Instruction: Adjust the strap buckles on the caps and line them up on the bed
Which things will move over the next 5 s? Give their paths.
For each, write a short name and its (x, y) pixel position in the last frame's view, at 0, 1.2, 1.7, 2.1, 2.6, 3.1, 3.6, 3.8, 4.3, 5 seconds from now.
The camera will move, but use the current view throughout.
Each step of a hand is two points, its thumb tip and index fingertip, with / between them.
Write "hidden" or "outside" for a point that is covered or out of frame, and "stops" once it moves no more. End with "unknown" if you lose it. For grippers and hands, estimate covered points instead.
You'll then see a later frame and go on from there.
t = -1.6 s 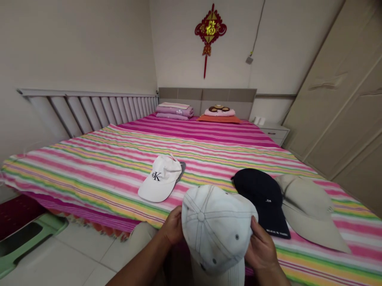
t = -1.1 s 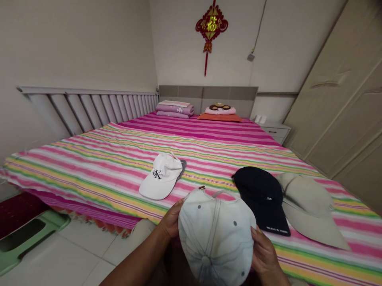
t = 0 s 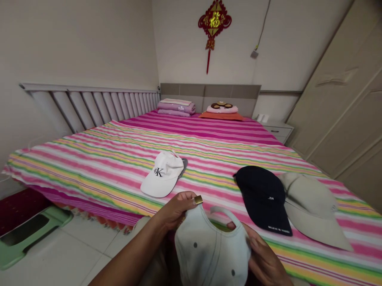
pale blue denim cap with pony logo: (213, 249) (202, 258) (203, 262) (203, 261) (201, 258) (200, 257) (201, 258) (202, 259) (202, 261) (203, 263)
left hand: (198, 203)/(198, 204) (212, 214)/(215, 216) (218, 223)/(216, 213) (217, 224)/(216, 214) (203, 207)/(206, 204) (203, 208)/(204, 204) (204, 211)/(204, 205) (209, 216)/(208, 207) (210, 220)/(211, 212) (213, 227)/(216, 212)
right hand: (251, 236)/(233, 222) (220, 213)/(219, 212) (216, 212)/(218, 222) (217, 209)/(220, 224) (227, 214)/(226, 229) (223, 217)/(223, 232) (220, 215)/(223, 233) (220, 212)/(224, 232) (217, 215)/(223, 231) (216, 219)/(220, 231)

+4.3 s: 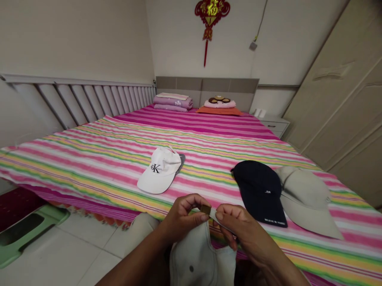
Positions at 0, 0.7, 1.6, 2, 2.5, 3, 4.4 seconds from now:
left hand: (208, 216)/(208, 208) (211, 223)/(214, 208) (210, 224)/(212, 211) (210, 223)/(212, 211) (209, 223)/(213, 209) (208, 218)/(210, 205) (202, 210)/(202, 202)
right hand: (215, 211)/(221, 227) (214, 215)/(218, 227) (212, 215)/(216, 227) (213, 213)/(218, 227) (213, 214)/(217, 226) (211, 212)/(214, 224) (211, 216)/(213, 228)

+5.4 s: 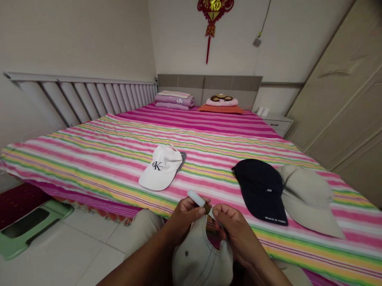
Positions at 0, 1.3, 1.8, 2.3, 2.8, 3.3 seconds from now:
pale blue denim cap with pony logo: (201, 253) (196, 257) (210, 250) (224, 241) (218, 239) (204, 226)
left hand: (204, 209)/(209, 201) (203, 214)/(198, 219) (200, 192)/(200, 208) (199, 200)/(197, 206) (192, 202)/(194, 206) (185, 183)/(197, 186)
right hand: (211, 209)/(217, 222) (212, 206)/(214, 217) (234, 211)/(227, 215) unknown

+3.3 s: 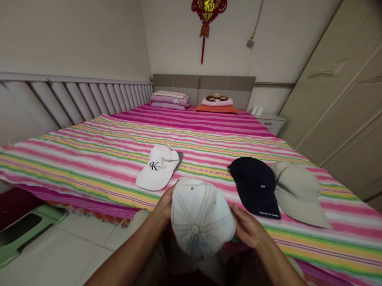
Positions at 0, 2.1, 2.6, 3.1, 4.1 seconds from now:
pale blue denim cap with pony logo: (202, 222) (217, 220) (216, 219) (199, 208) (214, 170)
left hand: (182, 182)/(194, 184) (195, 200)/(204, 206) (196, 198)/(206, 200) (183, 187)/(187, 184) (202, 183)/(200, 177)

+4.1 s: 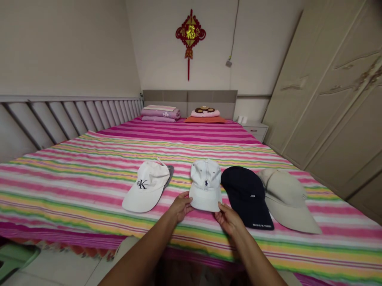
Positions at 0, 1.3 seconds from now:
pale blue denim cap with pony logo: (205, 184) (208, 193)
left hand: (194, 199)/(192, 192) (198, 209)/(192, 199)
right hand: (215, 201)/(220, 202) (225, 217)/(229, 220)

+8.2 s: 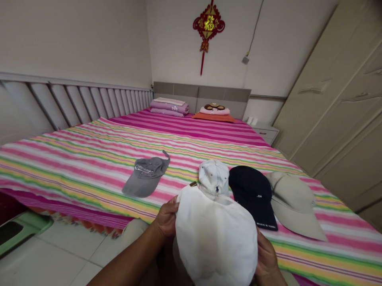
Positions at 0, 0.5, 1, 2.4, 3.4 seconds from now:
white CK cap: (216, 237) (215, 245) (194, 261) (195, 270) (196, 272)
left hand: (181, 208)/(187, 201) (189, 202)/(191, 200) (192, 206)/(190, 208) (193, 215)/(196, 209) (194, 215)/(195, 206)
right hand: (252, 228)/(246, 220) (257, 236)/(247, 229) (240, 220)/(235, 230) (209, 212)/(208, 226) (208, 216)/(209, 233)

